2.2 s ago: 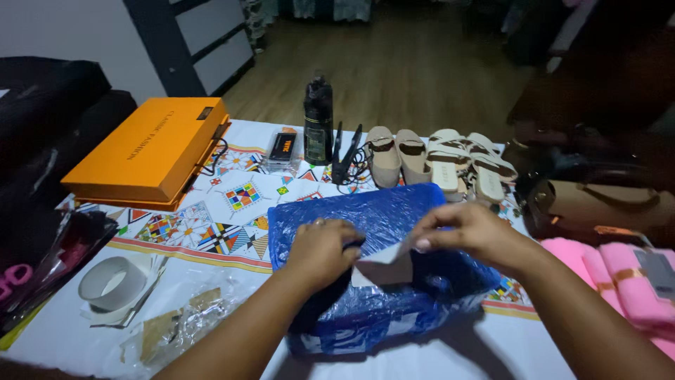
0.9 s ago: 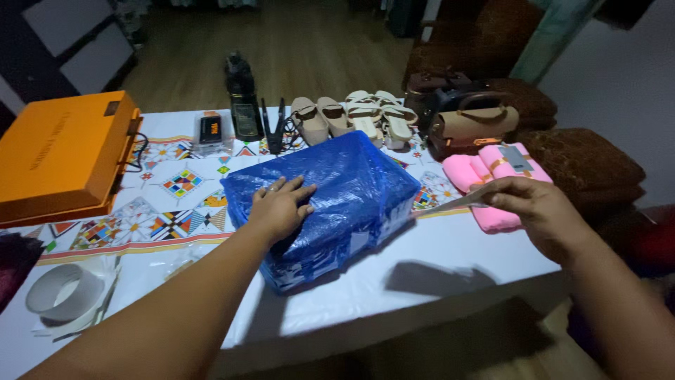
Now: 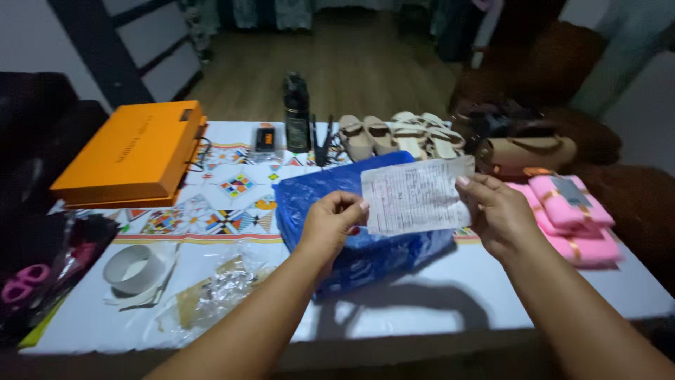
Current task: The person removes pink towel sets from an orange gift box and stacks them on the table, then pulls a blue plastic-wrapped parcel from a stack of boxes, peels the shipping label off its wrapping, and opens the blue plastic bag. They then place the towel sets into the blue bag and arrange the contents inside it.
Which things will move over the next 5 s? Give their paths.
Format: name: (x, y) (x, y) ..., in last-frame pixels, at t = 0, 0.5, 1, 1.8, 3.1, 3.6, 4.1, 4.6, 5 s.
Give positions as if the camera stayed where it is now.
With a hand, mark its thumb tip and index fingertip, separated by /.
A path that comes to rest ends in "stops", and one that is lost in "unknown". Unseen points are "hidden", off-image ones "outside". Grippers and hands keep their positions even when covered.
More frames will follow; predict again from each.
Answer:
white paper shipping label: (417, 196) (363, 210) (318, 227) (234, 232) (163, 247) (201, 241) (170, 231) (179, 244) (179, 247)
roll of clear tape: (133, 269) (133, 269) (133, 269) (133, 269) hidden (150, 262) (135, 253) (150, 263) (117, 259)
left hand: (366, 204)/(364, 206) (340, 180)/(333, 187) (285, 177)/(281, 167) (205, 199)/(196, 207) (128, 257)/(146, 240) (140, 266)/(129, 267) (114, 265)/(113, 266) (133, 269)/(135, 261) (103, 274)/(105, 270)
right hand: (464, 182)/(458, 180) (359, 166)/(344, 125) (318, 171)/(310, 164) (231, 183)/(233, 189) (193, 238)/(193, 230) (225, 232)/(219, 223) (192, 214)/(181, 209) (185, 230)/(177, 229) (186, 229)/(181, 230)

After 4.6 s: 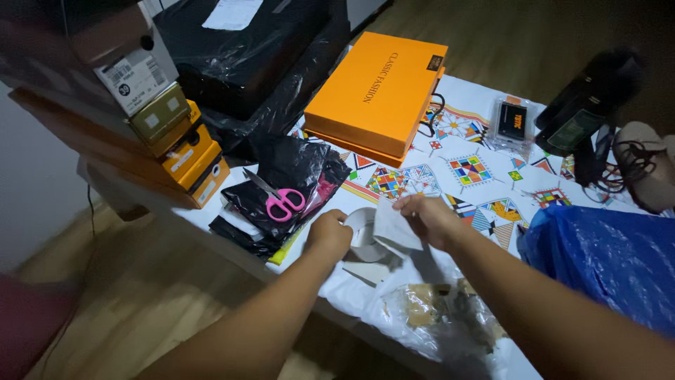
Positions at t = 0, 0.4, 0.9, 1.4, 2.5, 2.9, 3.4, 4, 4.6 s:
white paper shipping label: (397, 226) (396, 229) (370, 244) (371, 241) (363, 249) (371, 256) stops
roll of clear tape: (365, 233) (341, 216) (328, 223) (339, 235) (354, 216) (358, 235) (364, 244) stops
left hand: (345, 229)/(345, 219) (321, 222)/(321, 216) (313, 229)/(324, 235) (324, 242)/(333, 243) (331, 207)/(331, 203) (341, 219)/(345, 212) (376, 212)/(365, 188) (550, 270)/(540, 221) (657, 349)/(643, 299)
right hand: (404, 211)/(396, 206) (406, 211)/(400, 209) (386, 230)/(399, 217) (378, 231)/(385, 208) (369, 261)/(386, 217) (370, 270)/(386, 212) (438, 266)/(444, 230) (580, 298)/(589, 260) outside

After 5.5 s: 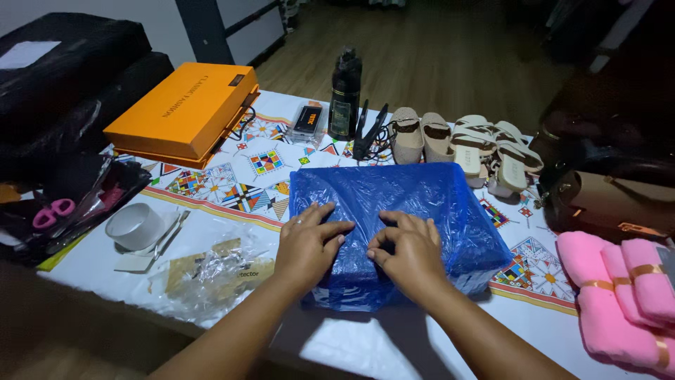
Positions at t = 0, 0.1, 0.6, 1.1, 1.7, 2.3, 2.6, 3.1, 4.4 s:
blue plastic-wrapped parcel: (392, 230) (392, 230) (392, 230) (392, 230) (390, 230) (385, 229) (384, 230) (391, 235) (377, 174)
strip of clear tape: hidden hidden hidden hidden hidden hidden hidden (404, 218) (414, 149)
left hand: (342, 238)/(351, 225) (343, 239)/(351, 225) (341, 237)/(350, 225) (338, 237)/(348, 227) (366, 241)/(373, 229) (386, 247)/(395, 234) (384, 249)/(393, 236) (382, 224)/(382, 211) (387, 131)/(377, 129)
right hand: (369, 254)/(371, 246) (371, 252)/(373, 248) (357, 257)/(357, 240) (350, 252)/(352, 245) (408, 265)/(405, 246) (415, 264)/(419, 258) (427, 290)/(432, 285) (425, 201)/(423, 203) (439, 148)/(435, 146)

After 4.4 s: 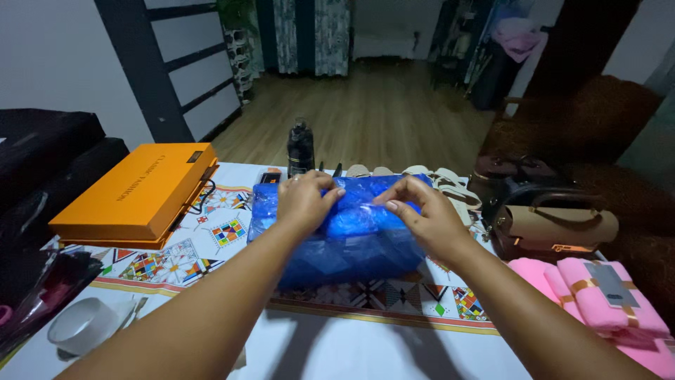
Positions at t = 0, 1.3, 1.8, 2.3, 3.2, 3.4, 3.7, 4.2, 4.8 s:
strip of clear tape: (366, 208) (413, 261) (482, 259) (470, 260) (262, 285) (220, 319) (207, 345) (208, 355) hidden
left hand: (343, 193)/(334, 190) (335, 180)/(325, 182) (331, 178)/(322, 179) (367, 175)/(362, 169) (225, 305)/(237, 311) (192, 329)/(193, 339) (178, 358)/(158, 359) (166, 365)/(147, 353) (214, 278)/(199, 260)
right hand: (387, 205)/(384, 203) (486, 268)/(480, 267) (540, 249)/(534, 247) (505, 218)/(495, 220) (305, 255)/(302, 258) (271, 298)/(266, 300) (240, 331)/(244, 330) (255, 349)/(265, 336) (259, 284)/(264, 267)

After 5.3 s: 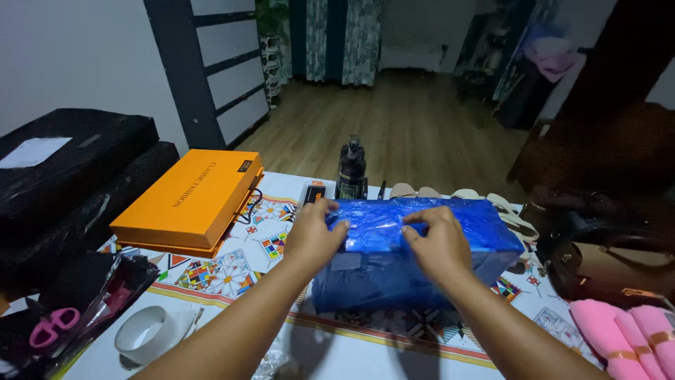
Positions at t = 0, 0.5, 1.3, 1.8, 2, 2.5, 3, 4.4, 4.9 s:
blue plastic-wrapped parcel: (411, 251) (413, 254) (417, 255) (419, 256) (421, 255) (420, 255) (421, 256) (439, 322) (436, 320)
left hand: (345, 226)/(332, 210) (346, 238)/(337, 219) (369, 244)/(360, 241) (372, 234)/(373, 238) (365, 236)/(368, 236) (346, 254)/(322, 224) (340, 258)/(323, 237) (356, 340)/(342, 336) (351, 337)/(338, 348)
right hand: (402, 228)/(406, 220) (396, 220)/(395, 224) (395, 226)/(395, 230) (395, 225)/(395, 227) (398, 226)/(399, 219) (420, 256)/(429, 235) (368, 249)/(377, 198) outside/(408, 340) (367, 371)/(371, 358)

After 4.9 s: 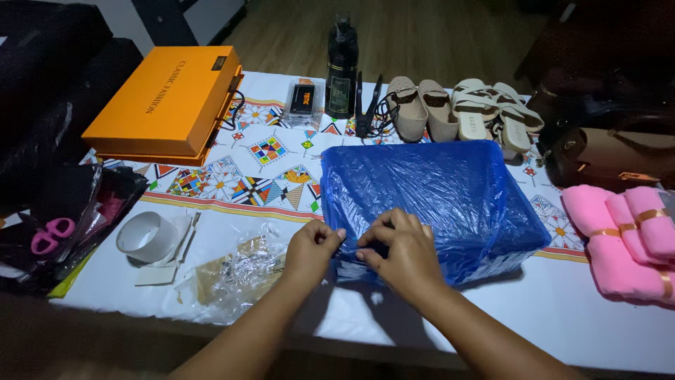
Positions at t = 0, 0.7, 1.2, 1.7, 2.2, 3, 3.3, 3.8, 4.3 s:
left hand: (344, 232)/(331, 243) (345, 235)/(338, 243) (344, 235)/(339, 244) (346, 237)/(339, 244) (344, 236)/(337, 242) (354, 232)/(332, 220) stops
right hand: (359, 258)/(364, 247) (349, 259)/(355, 245) (350, 255)/(356, 247) (354, 267)/(358, 262) (347, 255)/(354, 248) (349, 260)/(354, 254) (345, 264)/(353, 245) (346, 270)/(351, 263) (361, 301)/(361, 294)

